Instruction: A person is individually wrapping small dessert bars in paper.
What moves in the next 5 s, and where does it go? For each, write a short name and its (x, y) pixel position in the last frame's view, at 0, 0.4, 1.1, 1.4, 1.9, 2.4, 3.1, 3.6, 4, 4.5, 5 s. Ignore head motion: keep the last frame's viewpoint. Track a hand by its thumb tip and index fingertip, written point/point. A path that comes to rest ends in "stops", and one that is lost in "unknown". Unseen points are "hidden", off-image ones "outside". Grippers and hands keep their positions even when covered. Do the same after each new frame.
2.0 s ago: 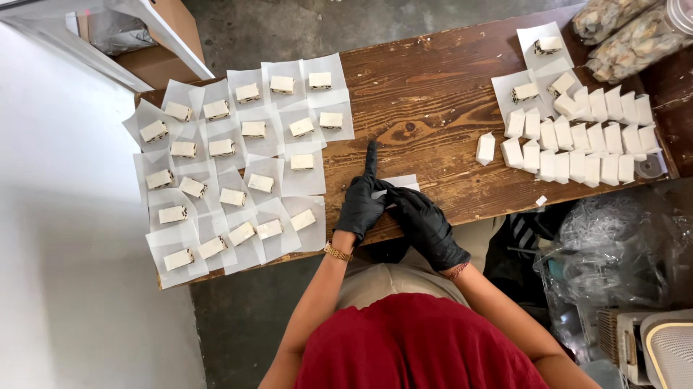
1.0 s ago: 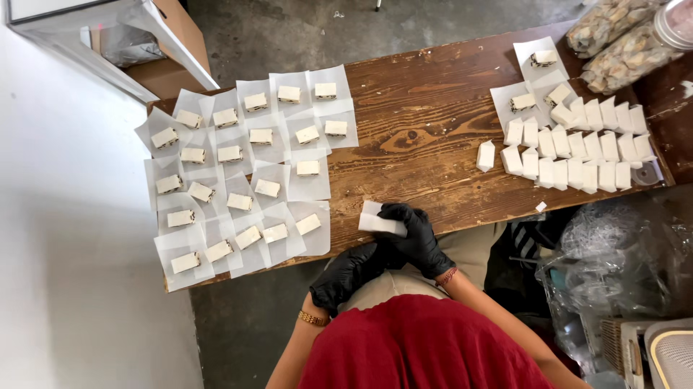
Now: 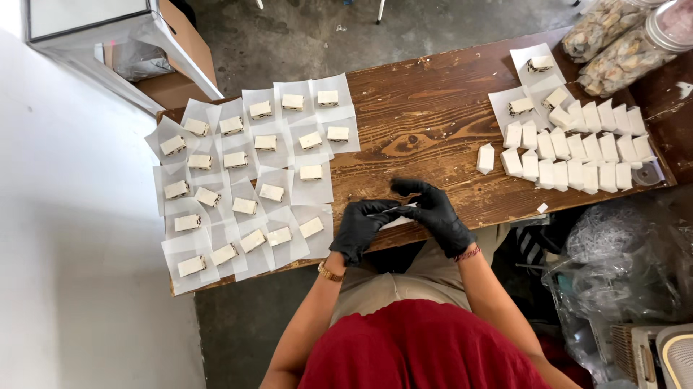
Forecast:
white dessert bar in paper wrapper: (398, 214) (402, 200) (398, 200) (390, 201) (394, 199) (394, 199) (389, 200) (386, 201) stops
left hand: (401, 212)/(398, 205) (396, 195)/(399, 192) (390, 210)/(389, 194) (380, 214)/(381, 199) (388, 211)/(381, 189) (381, 211)/(391, 193) (383, 210)/(392, 199) (388, 206)/(389, 193) (388, 207)/(390, 197) (389, 204)/(389, 190) (393, 209)/(388, 196)
right hand: (396, 205)/(400, 180) (399, 197)/(402, 184) (395, 207)/(399, 196) (396, 205)/(393, 193) (398, 208)/(391, 198) (401, 207)/(394, 193) (400, 194)/(402, 191) (395, 194)/(406, 196) (394, 200)/(391, 182) (387, 202)/(398, 198) (394, 216)/(400, 211)

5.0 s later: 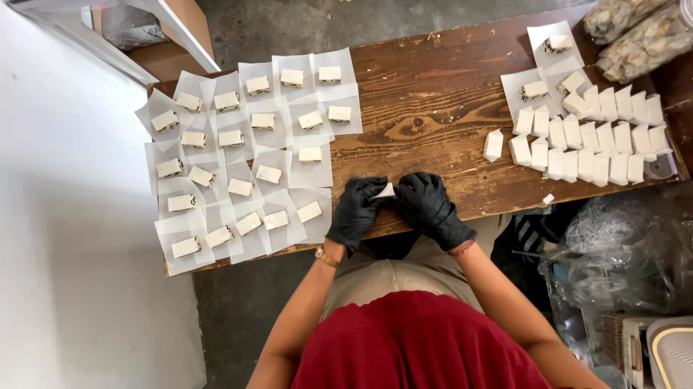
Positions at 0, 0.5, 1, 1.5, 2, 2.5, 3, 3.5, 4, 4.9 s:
white dessert bar in paper wrapper: (384, 191) (385, 207) (394, 221) (388, 217) (379, 208) (368, 180) (387, 184) (379, 190) (383, 188) (378, 195)
left hand: (394, 196)/(390, 182) (383, 197)/(392, 191) (387, 201)/(398, 200) (374, 200)/(387, 193) (364, 198)/(371, 187) (384, 191)/(358, 170) (369, 199)/(362, 183) (387, 189)/(384, 178) (385, 190)/(382, 177) (388, 201)/(377, 183)
right hand: (395, 203)/(401, 197) (383, 197)/(385, 190) (390, 203)/(391, 200) (393, 189)/(398, 155) (387, 192)/(379, 175) (378, 199)/(390, 152) (377, 171)/(382, 132) (374, 179)/(382, 146) (395, 200)/(391, 182) (385, 201)/(387, 194)

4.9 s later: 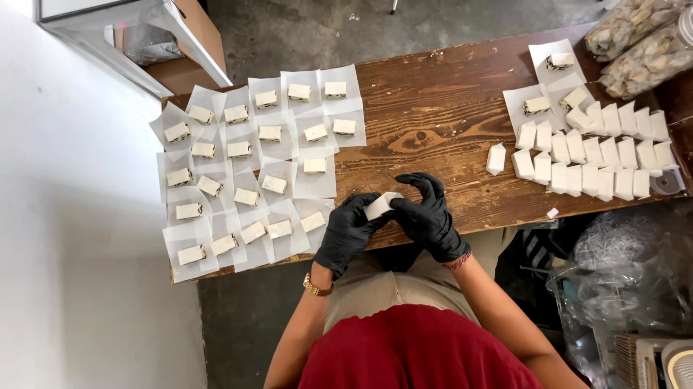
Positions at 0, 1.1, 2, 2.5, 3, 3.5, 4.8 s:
white dessert bar in paper wrapper: (381, 205) (375, 214) (367, 216) (382, 225) (384, 223) (389, 200) (605, 127)
left hand: (390, 211)/(380, 193) (384, 219)/(378, 199) (379, 223)/(368, 202) (389, 224)/(387, 213) (389, 221)/(382, 208) (399, 212)/(384, 187) (378, 232)/(383, 216)
right hand: (388, 211)/(389, 204) (380, 203)/(377, 192) (372, 228)/(370, 206) (384, 206)/(384, 200) (397, 213)/(385, 195) (408, 209)/(400, 192) (598, 128)/(622, 115)

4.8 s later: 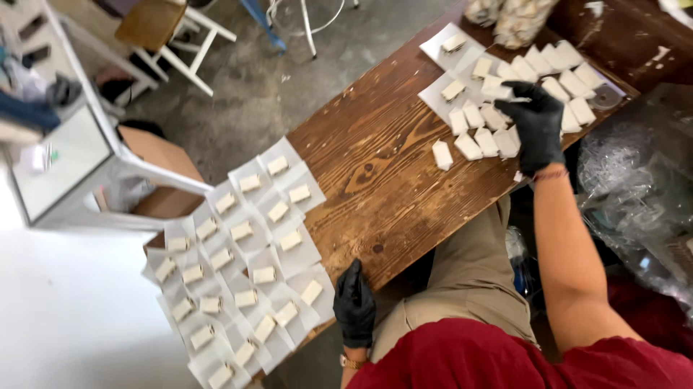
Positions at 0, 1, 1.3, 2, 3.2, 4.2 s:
white dessert bar in paper wrapper: (505, 94) (543, 64) (564, 55) (564, 55) hidden hidden
white dessert bar with paper sheet: (453, 90) (453, 90) (453, 90) (441, 91) (354, 253) (346, 250)
left hand: (360, 279)/(356, 263) (353, 278)/(346, 264) (358, 274)/(355, 259) (352, 282)/(342, 262) (367, 257)/(353, 236) (358, 253)/(343, 233)
right hand: (494, 103)/(506, 84) (540, 51)/(536, 53) (461, 84)/(459, 74) (415, 92)/(419, 103) (383, 267)/(381, 262) (360, 244)/(362, 243)

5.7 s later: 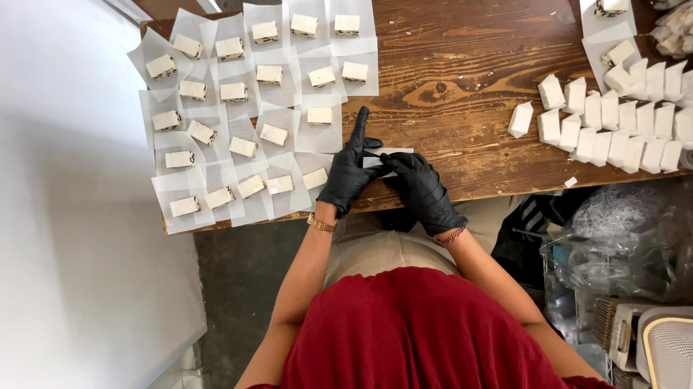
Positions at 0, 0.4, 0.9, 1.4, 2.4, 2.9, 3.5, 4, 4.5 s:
white dessert bar with paper sheet: (384, 162) (381, 166) (373, 210) (412, 179) (417, 158) (416, 160) (414, 161) (410, 163) (406, 165)
left hand: (391, 164)/(365, 110) (365, 176)/(368, 179) (375, 209)/(379, 207) (412, 172)/(409, 168) (400, 170)/(407, 154) (410, 171)/(409, 157) (404, 169)/(403, 157) (407, 177)/(405, 165) (407, 169)/(407, 163)
right hand: (385, 176)/(381, 158) (380, 178)/(377, 156) (377, 226)/(368, 203) (404, 190)/(417, 143) (424, 173)/(418, 153) (419, 171)/(425, 139) (414, 171)/(415, 156) (427, 165)/(426, 159) (414, 161)/(411, 155)

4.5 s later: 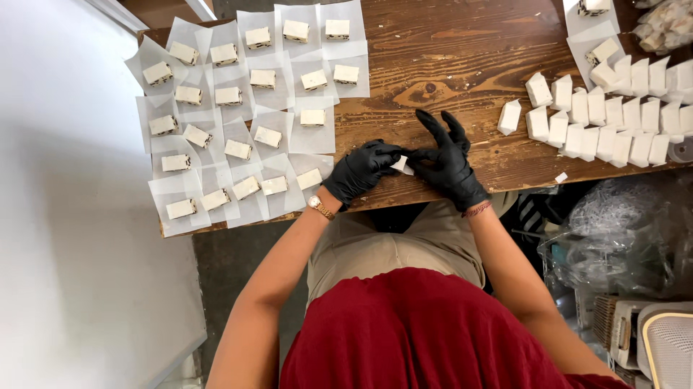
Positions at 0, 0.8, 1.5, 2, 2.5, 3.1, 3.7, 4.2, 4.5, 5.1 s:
white dessert bar with paper sheet: (401, 164) (404, 184) (399, 223) (380, 202) (389, 145) (387, 162) (390, 158) (386, 163) (388, 168) (386, 178)
left hand: (402, 168)/(402, 163) (404, 176)/(407, 178) (409, 200)/(409, 194) (380, 193)/(381, 173) (407, 180)/(392, 155) (393, 170)/(379, 159) (388, 164)/(379, 156) (387, 166)/(381, 149) (387, 173)/(383, 156) (387, 185)/(380, 165)
right hand: (408, 160)/(405, 154) (400, 185)/(419, 167) (404, 203)/(447, 199) (384, 202)/(383, 180) (379, 149)/(424, 108) (373, 162)/(361, 127) (404, 172)/(396, 156) (394, 170)/(393, 155) (393, 173)/(397, 165) (389, 184)/(391, 177)

